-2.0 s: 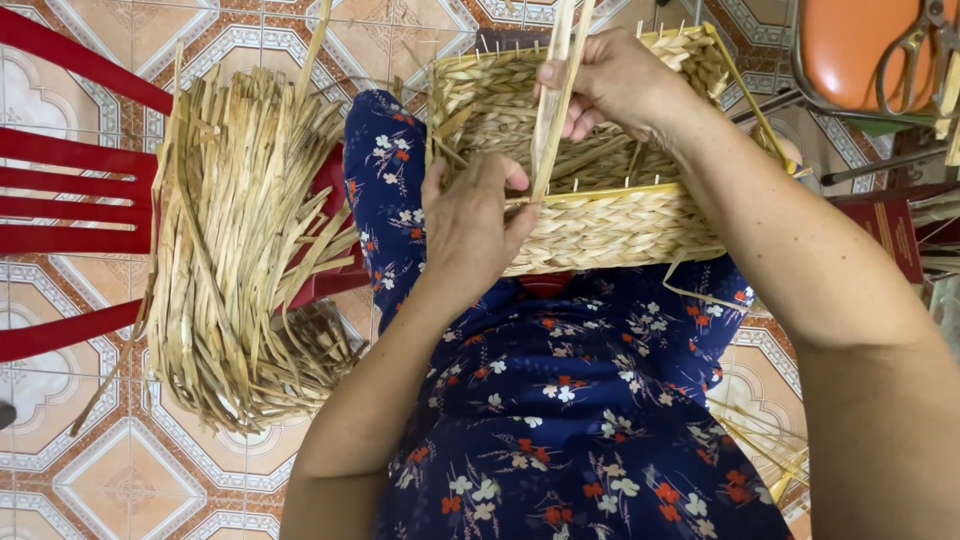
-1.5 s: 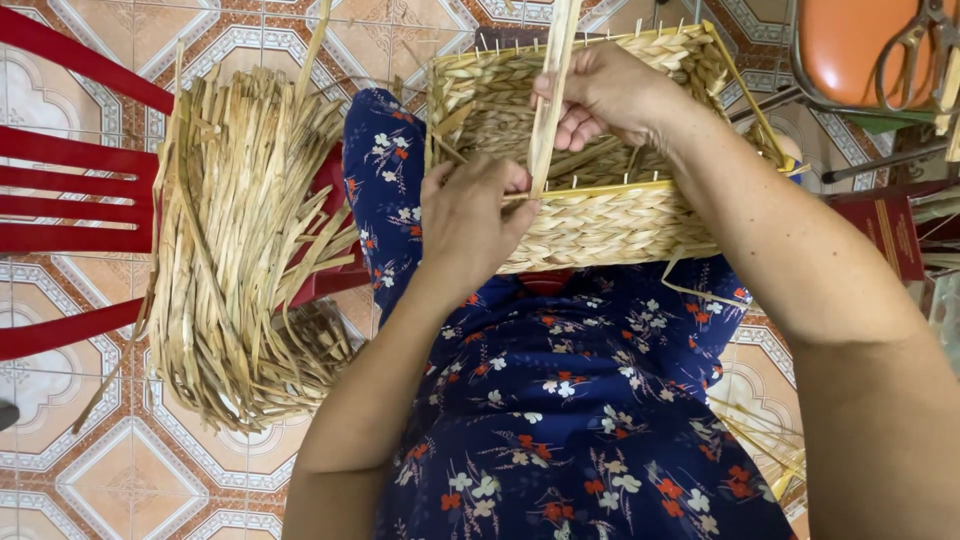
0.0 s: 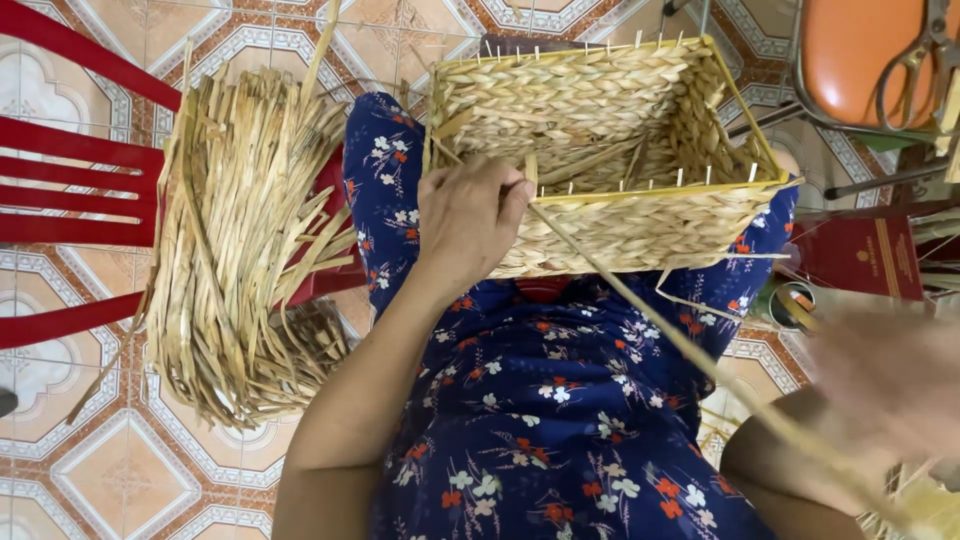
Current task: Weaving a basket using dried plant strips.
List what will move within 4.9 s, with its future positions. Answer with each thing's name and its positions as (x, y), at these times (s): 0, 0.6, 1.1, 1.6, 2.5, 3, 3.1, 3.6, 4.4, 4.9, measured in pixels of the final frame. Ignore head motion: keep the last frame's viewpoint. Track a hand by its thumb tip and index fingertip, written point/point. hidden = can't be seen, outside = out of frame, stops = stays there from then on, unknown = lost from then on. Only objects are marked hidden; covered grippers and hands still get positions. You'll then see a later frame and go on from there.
long dried plant strip: (705, 364) (720, 275) (759, 103) hidden hidden (581, 64) (566, 50) (587, 80) (626, 91) (610, 101)
left hand: (528, 187)/(516, 190) (523, 198)/(524, 188) (549, 207)/(537, 191) (551, 193)/(539, 189) (542, 188)/(535, 184) (536, 183)/(529, 181) (537, 181)/(532, 180) (558, 205)/(538, 191) (551, 202)/(538, 191) (550, 198)/(537, 185)
right hand: (674, 307)/(674, 275) (945, 341)/(841, 304) outside/(920, 163) unknown

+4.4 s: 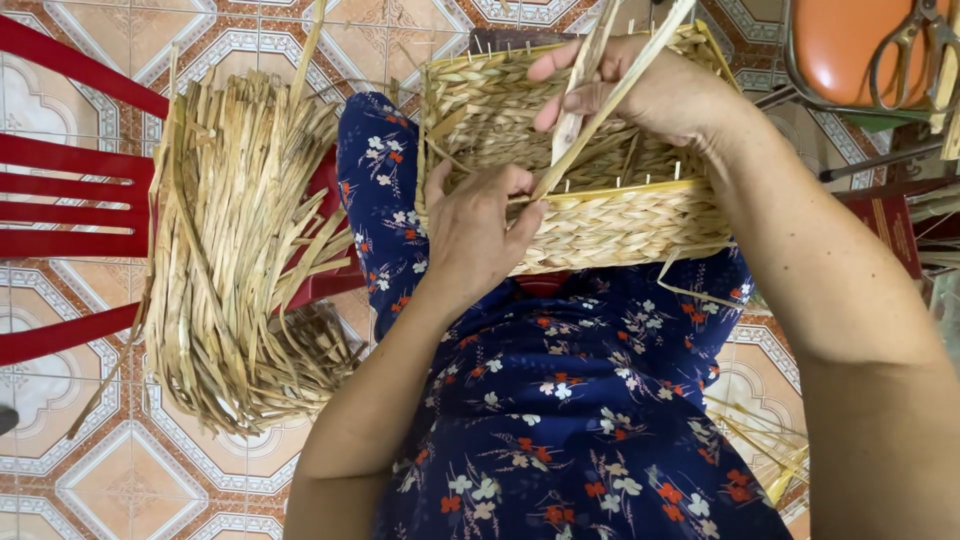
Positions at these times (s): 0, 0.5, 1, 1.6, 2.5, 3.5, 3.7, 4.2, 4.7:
rectangular woven basket: (582, 153) (582, 152) (587, 151) (583, 157) (587, 165) (598, 186) (594, 195) (585, 179) (583, 178)
long dried plant strip: (612, 90) (597, 101) (551, 155) (580, 329) (657, 324) (671, 94) (636, 95) (603, 110) (587, 107)
left hand: (542, 204)/(529, 193) (541, 200)/(527, 187) (529, 186)/(526, 187) (520, 189)/(514, 196) (524, 208)/(550, 195) (563, 221)/(558, 227) (563, 221)/(555, 221) (565, 233)/(543, 222) (550, 235)/(534, 208)
right hand: (562, 107)/(530, 80) (554, 136)/(524, 112) (569, 218)/(566, 197) (602, 308)/(583, 268) (813, 427)/(749, 401) outside (657, 65)/(643, 77) (595, 119)/(588, 124) (577, 138)/(563, 141)

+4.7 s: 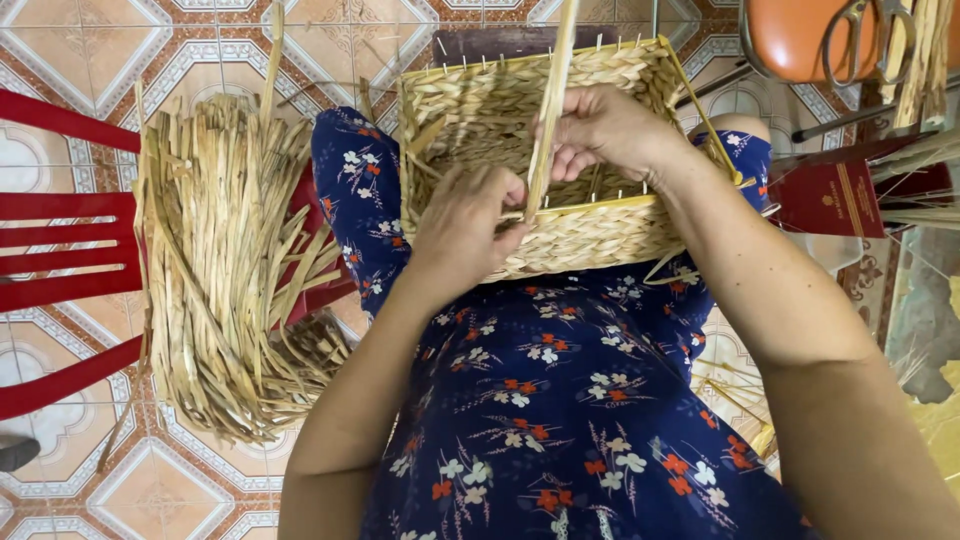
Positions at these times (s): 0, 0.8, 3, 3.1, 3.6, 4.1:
long dried plant strip: (555, 90) (526, 180) (599, 90) (618, 90) (594, 88) (573, 88)
left hand: (527, 222)/(509, 196) (520, 204)/(508, 204) (531, 218)/(524, 206) (545, 224)/(532, 210) (548, 223)/(527, 207) (542, 231)/(526, 207)
right hand: (547, 122)/(534, 127) (572, 265)/(580, 251) (585, 6)/(578, 31) (577, 29)/(570, 51) (549, 110)/(548, 121) (540, 125)/(539, 138)

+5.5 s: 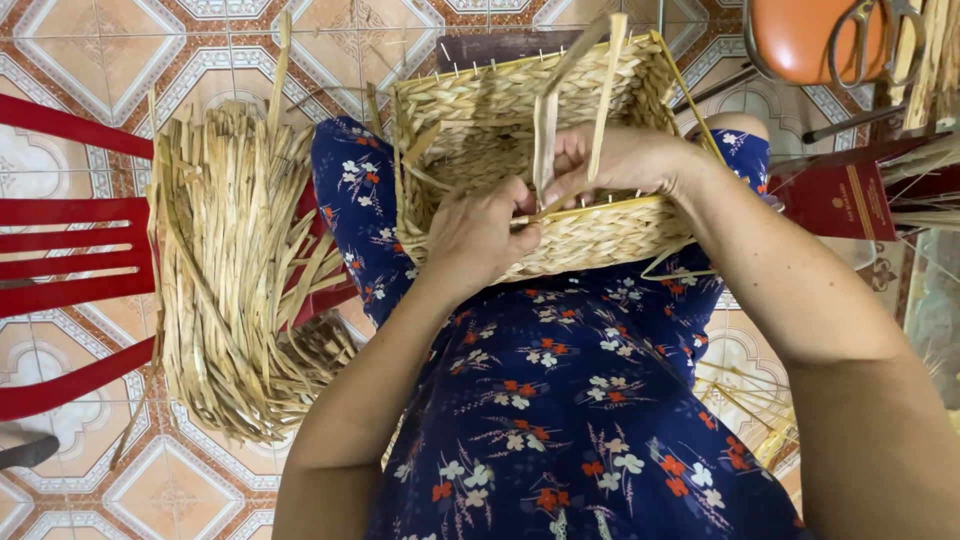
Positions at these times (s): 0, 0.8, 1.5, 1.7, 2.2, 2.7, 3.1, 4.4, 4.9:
long dried plant strip: (578, 83) (531, 159) (540, 170) (528, 163) (514, 177) (642, 369) (622, 298) hidden (565, 124)
left hand: (539, 232)/(522, 211) (521, 218)/(523, 217) (523, 217)/(518, 217) (531, 220)/(519, 216) (523, 216)/(514, 214) (523, 212)/(514, 215) (522, 208)/(509, 209) (549, 228)/(536, 218) (545, 233)/(527, 210)
right hand: (546, 200)/(538, 192) (567, 232)/(566, 209) (545, 233)/(554, 225) (549, 239)/(556, 233) (557, 249)/(567, 247) (677, 352)/(668, 335) (638, 312)/(624, 303) unknown

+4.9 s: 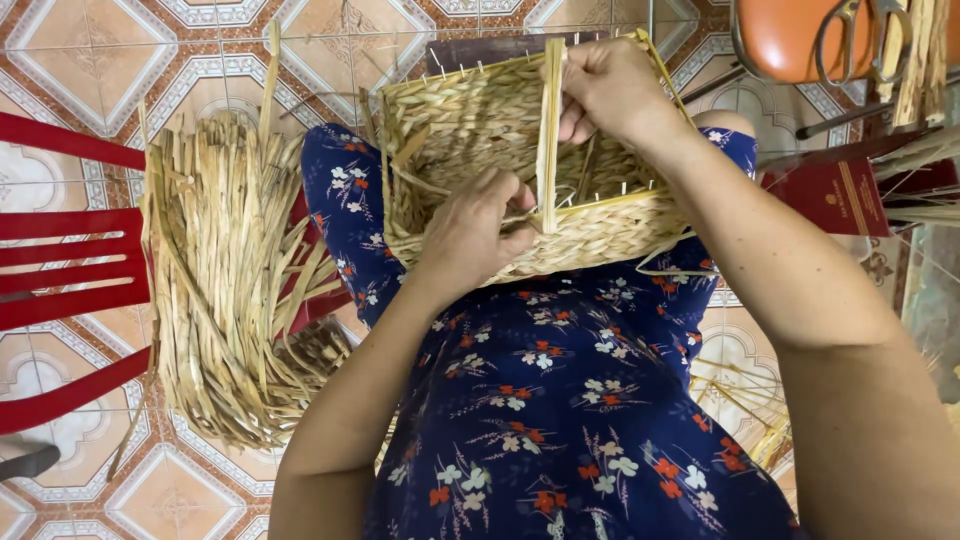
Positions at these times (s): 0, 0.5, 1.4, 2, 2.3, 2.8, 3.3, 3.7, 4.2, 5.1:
long dried plant strip: (550, 120) (527, 123) (705, 387) (648, 352) (676, 279) (598, 82) (613, 91) (613, 106) (583, 116) (658, 375)
left hand: (533, 231)/(514, 208) (534, 208)/(513, 204) (535, 208)/(511, 191) (524, 221)/(517, 208) (526, 225)/(532, 211) (552, 204)/(541, 201) (555, 212)/(543, 202) (551, 222)/(535, 205) (544, 225)/(535, 198) (540, 202)/(529, 204)
right hand: (551, 66)/(545, 91) (534, 93)/(535, 116) (678, 362)/(673, 348) (574, 279)/(565, 268) (630, 278)/(611, 269) outside (671, 4)/outside (590, 56)/(578, 82) (551, 92)/(553, 120) (727, 424)/(710, 423)

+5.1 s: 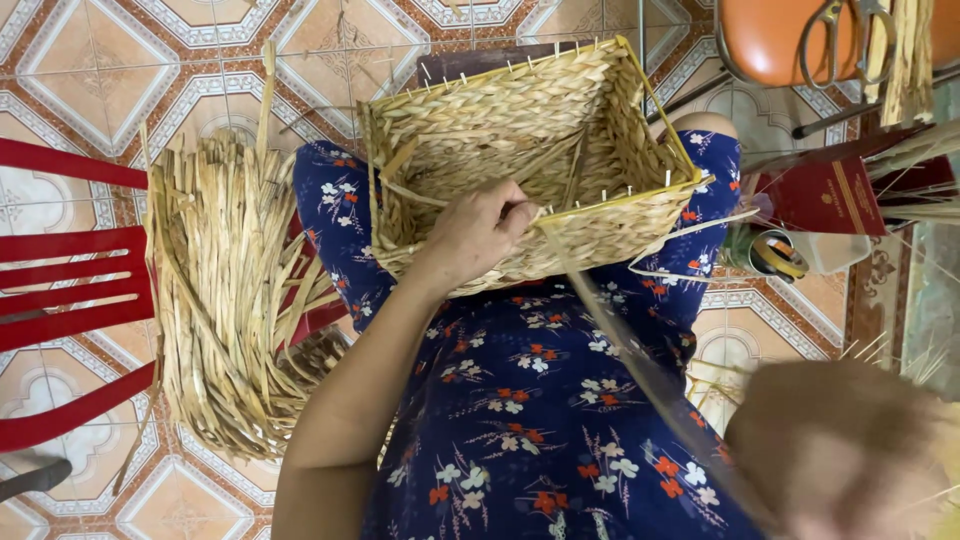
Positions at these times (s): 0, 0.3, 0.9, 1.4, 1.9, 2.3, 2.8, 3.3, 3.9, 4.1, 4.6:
long dried plant strip: (645, 375) (605, 390) (679, 224) (628, 170) (592, 132) (569, 108) (564, 132) (550, 164) (625, 395) (672, 359) (646, 387)
left hand: (530, 209)/(520, 211) (533, 209)/(521, 215) (556, 231)/(532, 218) (545, 202)/(532, 212) (555, 225)/(551, 209) (564, 225)/(551, 211) (557, 234)/(533, 206) (540, 216)/(529, 221) (541, 217)/(529, 222) (540, 218)/(530, 219) (550, 234)/(558, 216)
right hand: (712, 421)/(697, 421) (575, 281)/(533, 268) (575, 111)/(563, 114) unknown

